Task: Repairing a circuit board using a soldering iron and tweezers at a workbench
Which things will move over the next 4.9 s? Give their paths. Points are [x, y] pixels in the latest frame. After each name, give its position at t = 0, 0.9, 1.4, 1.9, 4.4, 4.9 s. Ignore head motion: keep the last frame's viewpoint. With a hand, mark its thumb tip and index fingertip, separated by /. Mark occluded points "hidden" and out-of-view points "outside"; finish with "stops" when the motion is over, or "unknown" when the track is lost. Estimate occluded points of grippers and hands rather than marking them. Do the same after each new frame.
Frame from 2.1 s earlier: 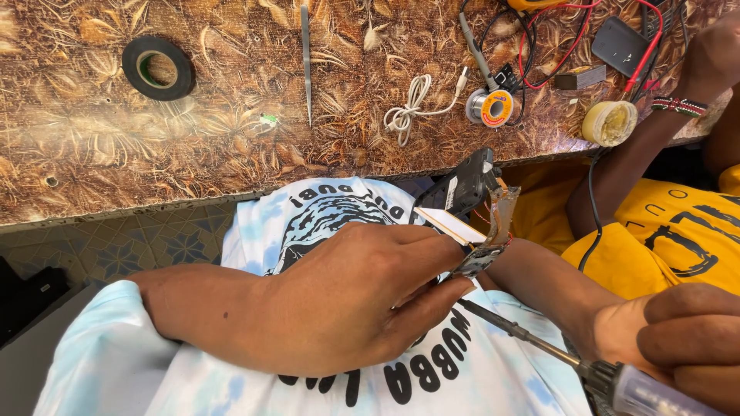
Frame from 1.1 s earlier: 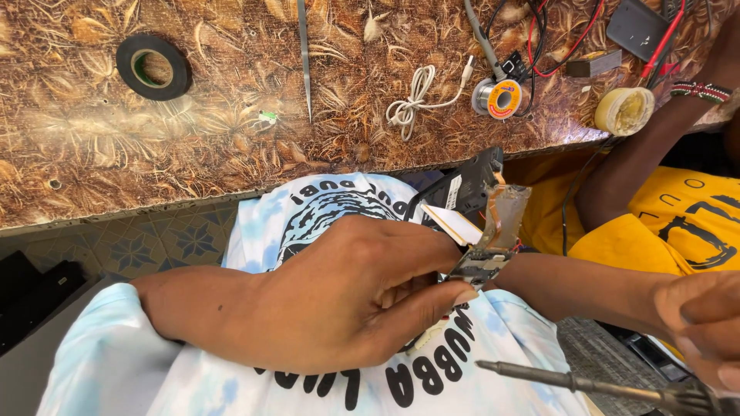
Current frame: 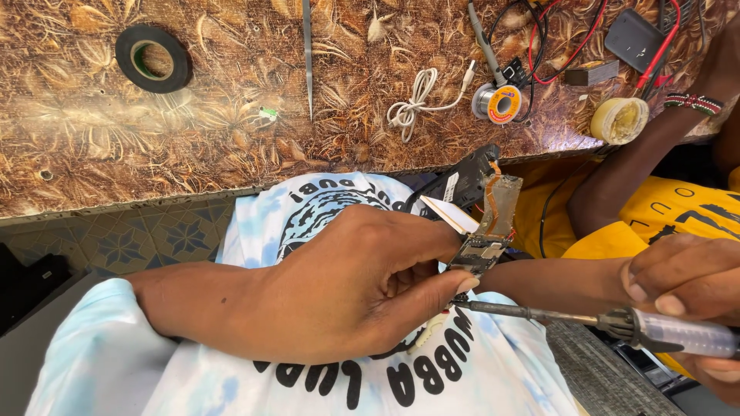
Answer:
soldering iron: [613, 325] [617, 357] [614, 356] [615, 353] [609, 369] [612, 362]
right hand: [720, 364]/[665, 303] [696, 406]/[674, 358] [703, 400]/[678, 358] outside/[675, 354] [697, 371]/[676, 359] [685, 320]/[685, 303]

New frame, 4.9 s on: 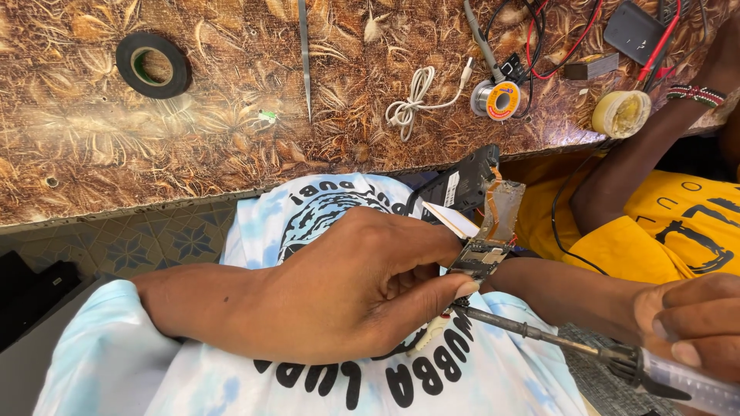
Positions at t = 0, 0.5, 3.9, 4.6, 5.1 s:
soldering iron: [617, 358] [626, 355] [627, 355] [628, 357] [635, 364]
disassembled phone with circuit board: [481, 223] [486, 224] [494, 231] stops
left hand: [471, 285]/[424, 298] [476, 285]/[423, 298] [484, 292]/[434, 303] stops
right hand: [690, 315]/[691, 298] [686, 392]/[663, 345] outside outside/[690, 363] [735, 332]/outside

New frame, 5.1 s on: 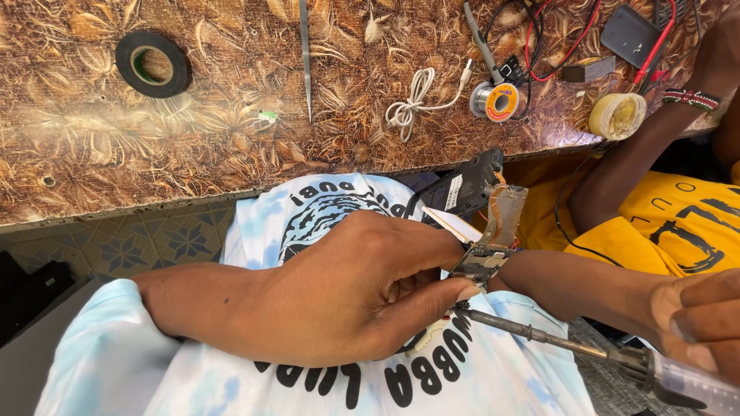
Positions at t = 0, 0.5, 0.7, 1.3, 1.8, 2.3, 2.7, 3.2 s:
right hand: [721, 328]/[736, 335] [705, 401]/[679, 354] [662, 314]/[677, 308] [730, 307]/outside [732, 300]/[721, 349] [732, 284]/outside [726, 309]/[727, 328] [720, 296]/[730, 355]

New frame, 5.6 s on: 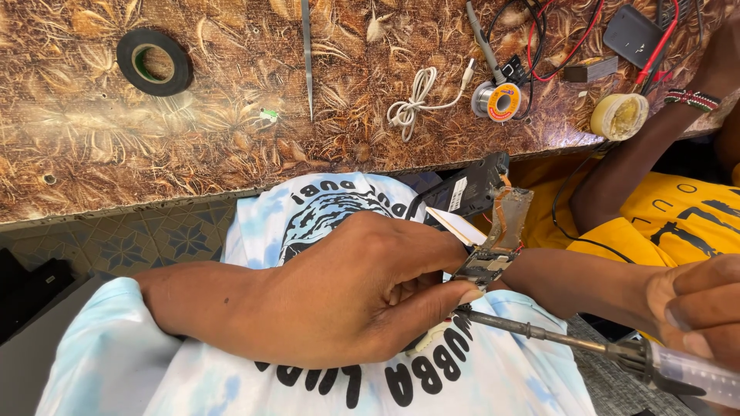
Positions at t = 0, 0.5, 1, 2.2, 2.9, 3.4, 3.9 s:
soldering iron: [623, 352] [618, 348] [647, 361] [628, 356] [635, 361] [625, 366] [626, 336]
disassembled phone with circuit board: [488, 229] [488, 232] [490, 230] [496, 231] [492, 230] [488, 235] [470, 193]
left hand: [476, 293]/[430, 302] [474, 295]/[429, 304] [477, 293]/[439, 304] [480, 293]/[445, 305] [477, 293]/[436, 304] [471, 301]/[426, 309] [459, 245]/[454, 253]
right hand: [734, 274]/outside outside/[685, 352] outside/[707, 349] [732, 302]/[733, 314] [701, 325]/[704, 340] [694, 368]/[683, 356] [732, 396]/[677, 340]

